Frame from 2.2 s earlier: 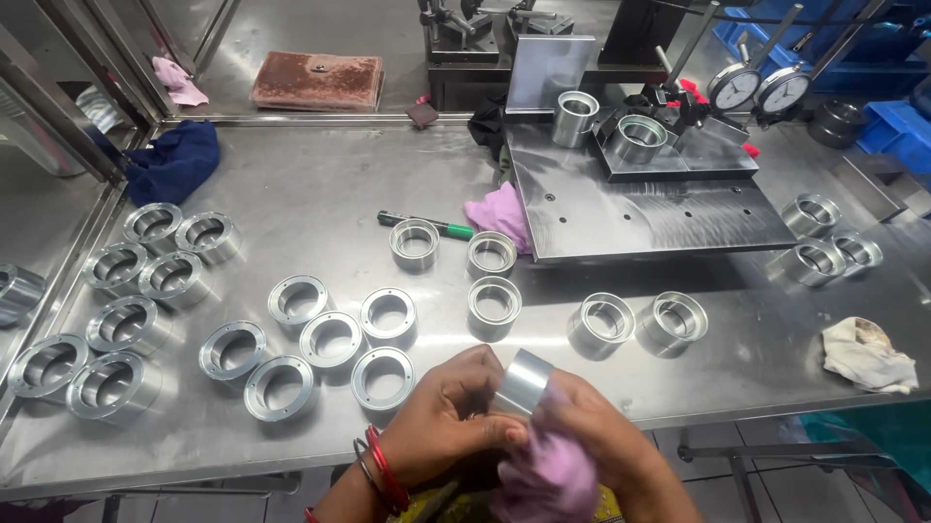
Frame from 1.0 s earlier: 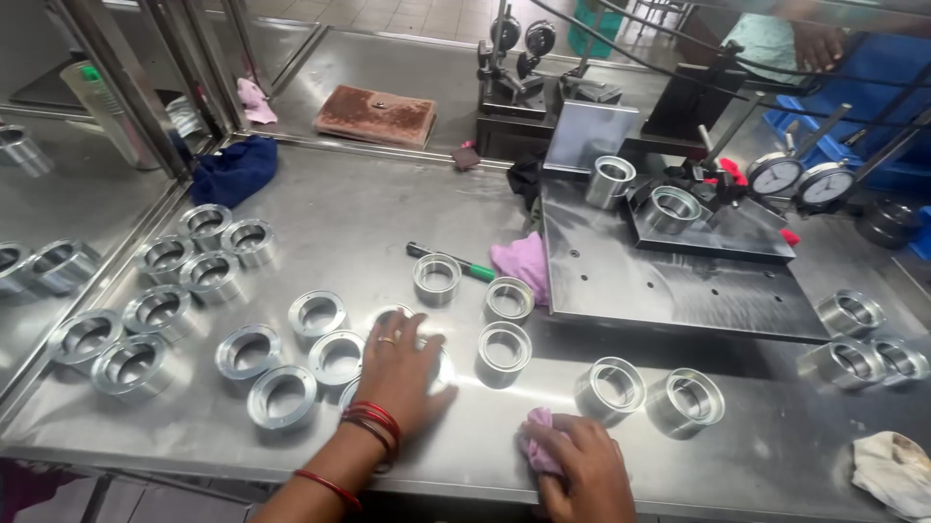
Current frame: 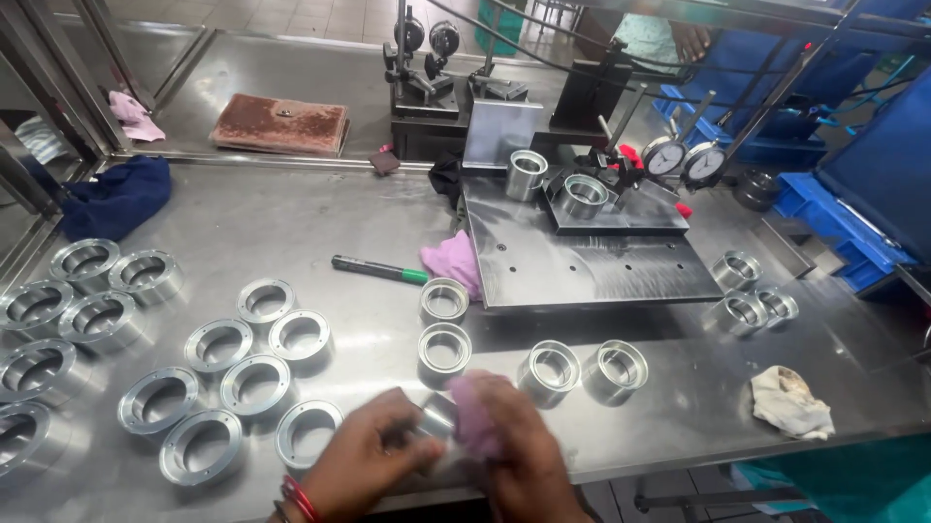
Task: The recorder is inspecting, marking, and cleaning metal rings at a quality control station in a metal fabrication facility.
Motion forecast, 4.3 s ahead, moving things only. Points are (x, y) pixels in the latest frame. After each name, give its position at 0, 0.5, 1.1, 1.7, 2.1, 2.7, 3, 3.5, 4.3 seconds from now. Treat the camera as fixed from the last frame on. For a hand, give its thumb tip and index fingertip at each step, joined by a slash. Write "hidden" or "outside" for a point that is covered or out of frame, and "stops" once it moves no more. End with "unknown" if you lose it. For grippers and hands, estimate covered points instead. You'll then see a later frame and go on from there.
shiny metal ring: (435, 418) (440, 467) (489, 426) (401, 396) (334, 376) stops
shiny metal ring: (444, 354) (444, 354) (444, 354) (444, 354) (446, 361) (496, 463) (503, 443) (508, 407) (369, 334)
pink wiping cloth: (474, 415) (473, 475) (542, 502) (505, 434) (516, 454) outside (506, 516) (547, 494) (498, 413)
left hand: (436, 444)/(430, 425) (483, 493)/(463, 467) (455, 430)/(482, 390) (429, 416)/(420, 369) (438, 387)/(444, 373) (500, 504)/(497, 469) (498, 498)/(493, 470) (468, 430)/(494, 371) (421, 334)/(438, 298)
right hand: (494, 445)/(477, 382) (482, 457)/(452, 406) (549, 471)/(535, 415) (500, 462)/(488, 405) (535, 451)/(515, 402) (507, 465)/(480, 412) (514, 446)/(491, 412) (539, 473)/(541, 423) (505, 450)/(489, 399)

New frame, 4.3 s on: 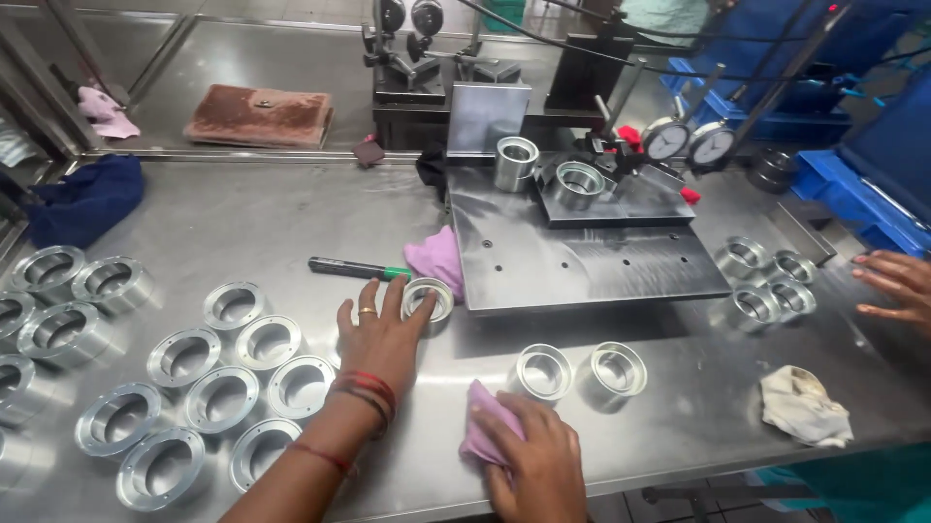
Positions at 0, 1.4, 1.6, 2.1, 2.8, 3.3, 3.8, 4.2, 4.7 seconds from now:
shiny metal ring: (426, 304) (497, 461) (507, 443) (445, 469) (342, 446) stops
shiny metal ring: (540, 375) (540, 375) (540, 375) (540, 375) (493, 380) (460, 405) (507, 482) (510, 486) (523, 448)
pink wiping cloth: (490, 426) outside (555, 503) (560, 482) (531, 418) (579, 415) outside outside outside
left hand: (410, 342)/(427, 303) (457, 521)/(474, 489) (449, 477)/(483, 422) (387, 448)/(473, 387) (465, 423)/(495, 387) (467, 436)/(454, 422) outside/(494, 511) outside (474, 478)/(508, 411)
right hand: (498, 465)/(480, 411) (526, 511)/(504, 466) (536, 505)/(533, 431) (552, 472)/(556, 442) (574, 459)/(547, 392) (588, 425)/(595, 369) (512, 486)/(481, 428) (517, 488)/(492, 462) (545, 517)/(554, 475)

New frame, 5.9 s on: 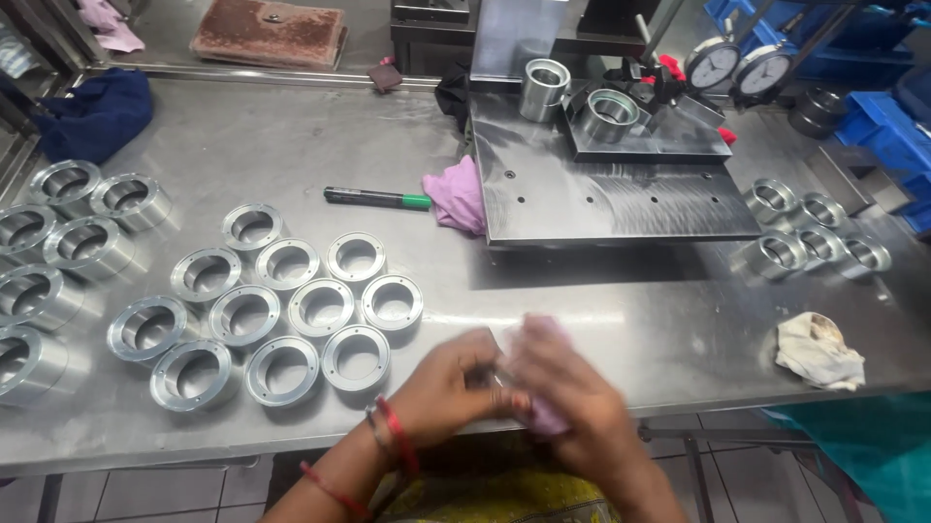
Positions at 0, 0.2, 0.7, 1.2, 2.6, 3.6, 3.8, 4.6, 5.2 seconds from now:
shiny metal ring: (509, 375) (526, 392) (517, 406) (502, 374) (408, 371) stops
pink wiping cloth: (545, 385) (547, 418) (524, 472) (555, 453) (553, 316) (512, 329) stops
black and green marker pen: (370, 198) (370, 198) (370, 198) (370, 198) (351, 177) (323, 222) (261, 189) (225, 181) (168, 244)
green marker cap: (416, 202) (416, 202) (416, 202) (416, 202) (374, 161) (33, 383) outside outside outside
left hand: (523, 398)/(514, 375) (518, 443)/(508, 421) (508, 460)/(498, 434) (462, 376)/(507, 327) (381, 189)/(365, 176) (133, 375)/(146, 376) (80, 365)/(85, 371) (89, 357)/(86, 369) (82, 358)/(82, 371)
right hand: (527, 391)/(526, 330) (530, 402)/(504, 343) (536, 420)/(509, 376) (532, 434)/(538, 395) (539, 338)/(540, 306) (348, 237)/(343, 232) (280, 227)/(283, 227) (247, 219)/(256, 215) (218, 272)/(229, 261)

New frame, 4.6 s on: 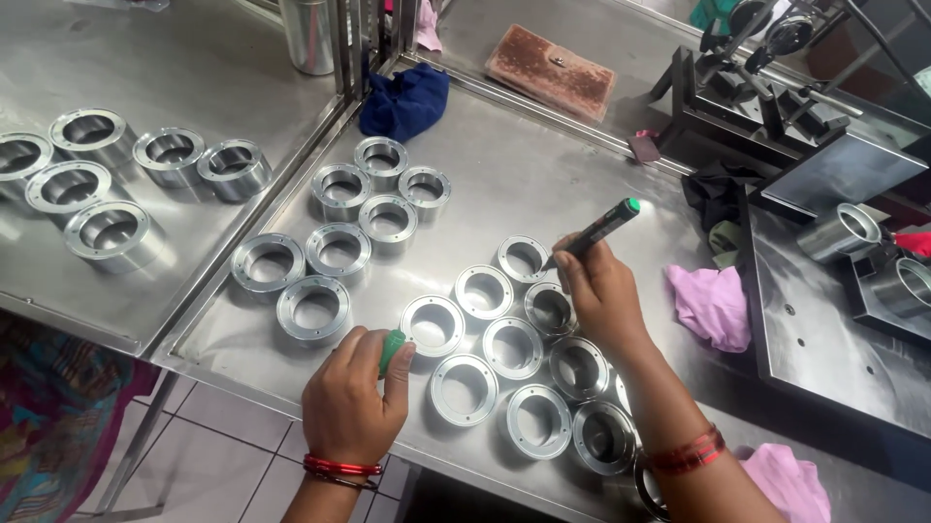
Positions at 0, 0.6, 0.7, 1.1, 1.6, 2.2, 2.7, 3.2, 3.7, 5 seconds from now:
black and green marker pen: (592, 234) (521, 270) (529, 266) (492, 289) (498, 332) (513, 322) (585, 291) (555, 291) (627, 309) (672, 342)
right hand: (555, 261)/(556, 257) (510, 298)/(518, 290) (506, 301)/(512, 295) (477, 317)/(476, 310) (482, 364)/(496, 362) (492, 356)/(494, 341) (550, 321)/(549, 313) (535, 320)/(544, 307) (592, 334)/(589, 328) (617, 364)/(610, 355)

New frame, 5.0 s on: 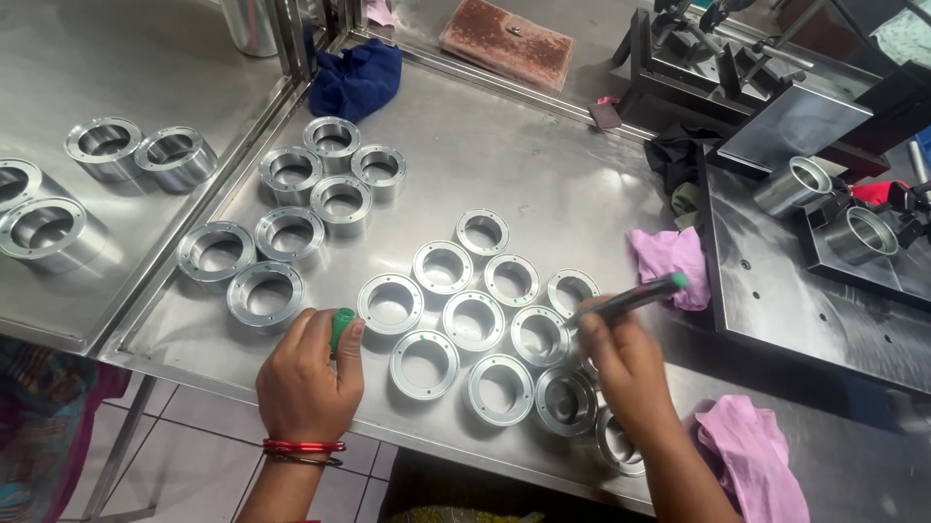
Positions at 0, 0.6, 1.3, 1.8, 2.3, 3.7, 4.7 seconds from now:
black and green marker pen: (631, 299) (586, 345) (584, 319) (597, 354) (667, 312) (657, 400) (726, 391)
green marker cap: (342, 327) (339, 326) (333, 324) (331, 328) (328, 327) (327, 323) (577, 407)
left hand: (359, 320)/(343, 325) (357, 318)/(341, 328) (354, 318)/(340, 327) (352, 320)/(338, 328) (349, 319)/(334, 326) (352, 315)/(333, 328) (616, 426)/(603, 407)
right hand: (580, 325)/(574, 317) (550, 362)/(550, 348) (550, 355)/(558, 343) (572, 377)/(575, 365) (625, 331)/(627, 314) (631, 418)/(641, 415) (650, 405)/(626, 382)

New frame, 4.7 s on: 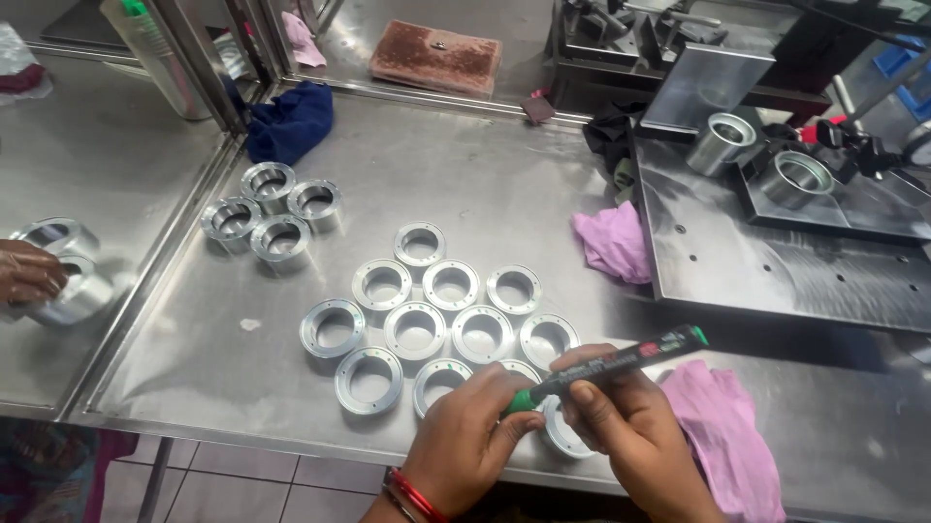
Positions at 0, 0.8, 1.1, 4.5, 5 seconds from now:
black and green marker pen: (617, 363) (564, 264) stops
green marker cap: (521, 401) (571, 315) stops
shiny metal ring: hidden hidden hidden (898, 463) (778, 430)
left hand: (539, 414)/(531, 397) (290, 229)/(318, 215) (264, 232)/(272, 232) (684, 451)/(701, 441) (769, 485)/(771, 439)
right hand: (580, 389)/(561, 370) (571, 290)/(569, 260) (576, 266)/(533, 255) (917, 505)/(919, 483) outside

